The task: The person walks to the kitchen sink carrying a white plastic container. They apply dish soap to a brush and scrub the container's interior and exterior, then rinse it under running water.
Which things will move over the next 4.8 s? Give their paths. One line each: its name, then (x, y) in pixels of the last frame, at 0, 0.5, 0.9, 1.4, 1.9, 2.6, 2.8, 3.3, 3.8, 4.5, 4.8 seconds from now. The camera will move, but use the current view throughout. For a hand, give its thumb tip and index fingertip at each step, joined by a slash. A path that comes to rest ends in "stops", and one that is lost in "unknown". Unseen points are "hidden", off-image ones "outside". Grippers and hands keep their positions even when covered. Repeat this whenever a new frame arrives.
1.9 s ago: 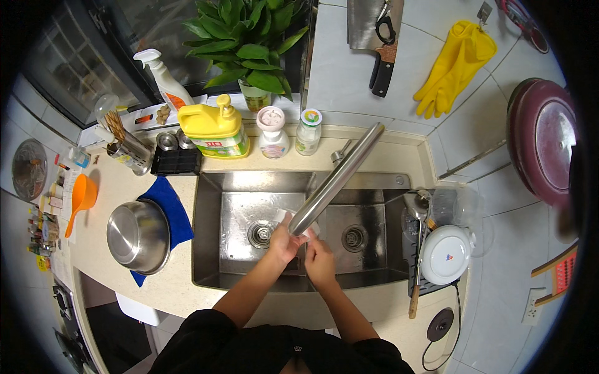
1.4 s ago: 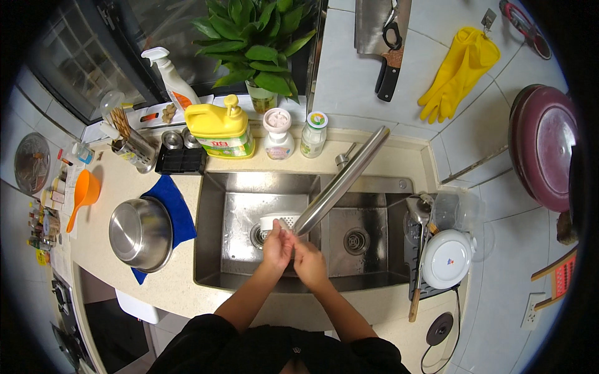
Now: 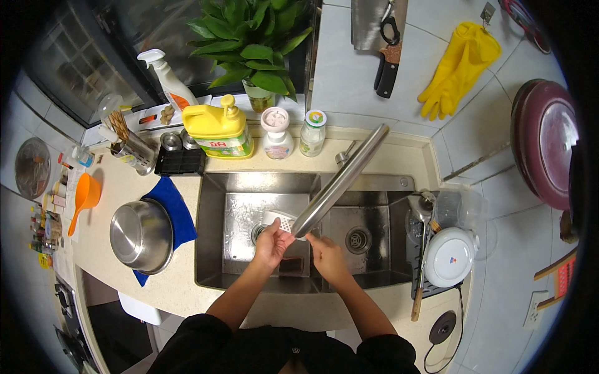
round white plastic container: (285, 223) (286, 213) (288, 220) (289, 227) (288, 225) (278, 220) (277, 223) (284, 227) (276, 225) (282, 213) (286, 238)
small pale cleaning brush: (302, 237) hidden hidden hidden (293, 231) (289, 228) (289, 232) (293, 228) (317, 245) (297, 243) (299, 241)
left hand: (276, 219)/(285, 222) (277, 214)/(288, 216) (283, 220)/(288, 222) (286, 225)/(288, 224) (284, 234)/(287, 226) (274, 229)/(277, 222) (270, 226)/(270, 222) (274, 228)/(273, 226) (270, 230)/(266, 226) (267, 229)/(276, 220) (264, 227)/(272, 225)
right hand: (314, 246)/(305, 231) (313, 244)/(307, 227) (313, 246)/(305, 228) (314, 249)/(307, 232) (312, 247)/(302, 233) (310, 243)/(299, 231) (308, 249)/(297, 235) (311, 247)/(300, 232) (325, 255)/(319, 244) (312, 254)/(304, 243) (312, 254)/(304, 242)

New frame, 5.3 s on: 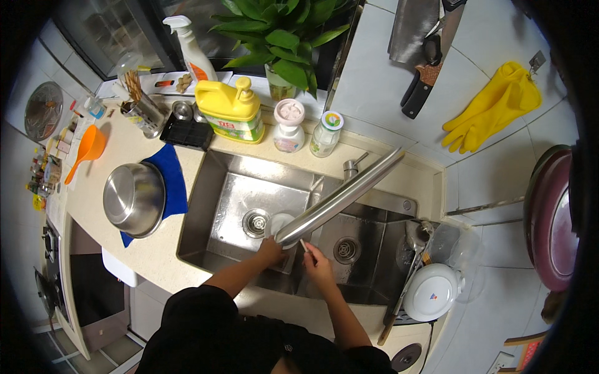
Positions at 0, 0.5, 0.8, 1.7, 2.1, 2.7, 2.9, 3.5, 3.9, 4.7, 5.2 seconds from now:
round white plastic container: (280, 226) (277, 225) (278, 227) (283, 233) (285, 238) (279, 226) (279, 213) (276, 206) (273, 206) (282, 232) (278, 230)
small pale cleaning brush: (304, 247) (307, 251) (305, 247) (281, 232) (280, 235) (279, 233) (278, 228) (283, 226) (283, 223) (277, 243) (282, 219)
left hand: (286, 252)/(282, 244) (273, 224)/(275, 225) (258, 220)/(266, 217) (264, 236)/(274, 217) (266, 239)/(279, 219) (264, 237)/(274, 213) (268, 233)/(271, 208) (274, 231)/(270, 207) (263, 232)/(263, 204) (258, 247)/(276, 216) (271, 242)/(277, 216)
right hand: (306, 254)/(307, 244) (306, 256)/(305, 247) (304, 252)/(305, 241) (309, 233)/(299, 228) (308, 234)/(295, 231) (315, 231)/(301, 226) (304, 241)/(293, 231) (296, 243)/(288, 234) (303, 244)/(299, 238) (326, 237)/(310, 231) (305, 239)/(295, 230)

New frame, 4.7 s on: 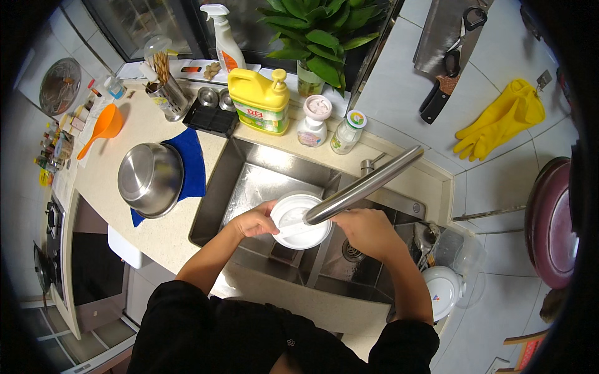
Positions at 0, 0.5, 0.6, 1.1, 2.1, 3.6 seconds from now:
round white plastic container: (299, 221) (296, 218) (295, 219) (290, 218) (282, 222) (283, 203)
small pale cleaning brush: (297, 228) (303, 207) (296, 216) (293, 218) (304, 213) (292, 230)
left hand: (276, 233)/(295, 206) (289, 228)/(296, 205) (288, 230)/(294, 207) (285, 231)/(288, 209) (281, 236)/(277, 217) (268, 206)/(278, 201)
right hand: (344, 226)/(330, 219) (323, 228)/(314, 218) (319, 233)/(311, 226) (311, 236)/(305, 226) (313, 235)/(309, 225) (307, 248)/(303, 232)

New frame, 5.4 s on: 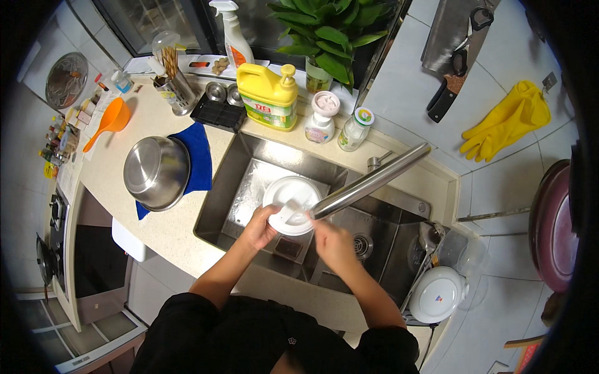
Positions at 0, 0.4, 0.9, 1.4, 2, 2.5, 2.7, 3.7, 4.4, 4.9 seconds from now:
round white plastic container: (292, 205) (289, 203) (283, 197) (279, 199) (307, 210) (298, 206) (292, 204) (297, 216) (293, 217) (312, 224)
small pale cleaning brush: (301, 211) (289, 224) (303, 215) (300, 220) (332, 226) (320, 222) (321, 220) (326, 253) (318, 236) (326, 233)
left hand: (276, 207)/(285, 204) (273, 206)/(282, 201) (278, 206)/(274, 191) (276, 206)/(272, 192) (291, 194)/(303, 198) (276, 201)/(288, 202) (267, 204)/(277, 202) (276, 206)/(279, 193) (287, 208)/(283, 193) (311, 217)/(310, 196)
right hand: (312, 235)/(305, 222) (311, 239)/(302, 223) (318, 235)/(310, 219) (315, 237)/(307, 222) (329, 233)/(329, 223) (318, 236)/(319, 221) (318, 232)/(320, 218) (316, 229)/(316, 213) (322, 242)/(313, 239) (324, 236)/(324, 223)

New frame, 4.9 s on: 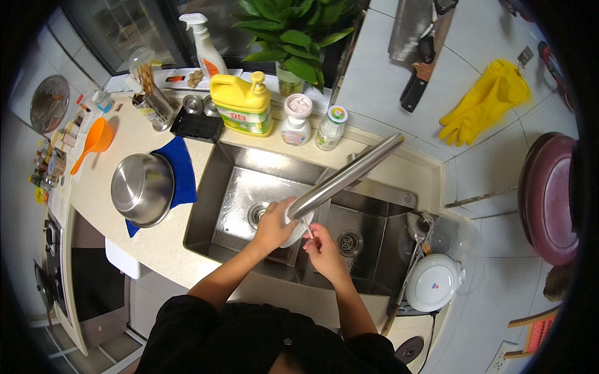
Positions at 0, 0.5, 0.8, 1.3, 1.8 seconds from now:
round white plastic container: (297, 225) (273, 226) (272, 229) (275, 218) (255, 220)
small pale cleaning brush: (311, 233) (311, 250) (312, 259) (346, 279) hidden
left hand: (295, 219)/(292, 198) (262, 218)/(264, 199) (263, 219)/(263, 203) (271, 224)/(269, 205) (267, 227)/(264, 211)
right hand: (309, 236)/(309, 224) (289, 214)/(287, 207) (289, 210)/(287, 208) (333, 247)/(330, 242) (248, 221)/(249, 209)

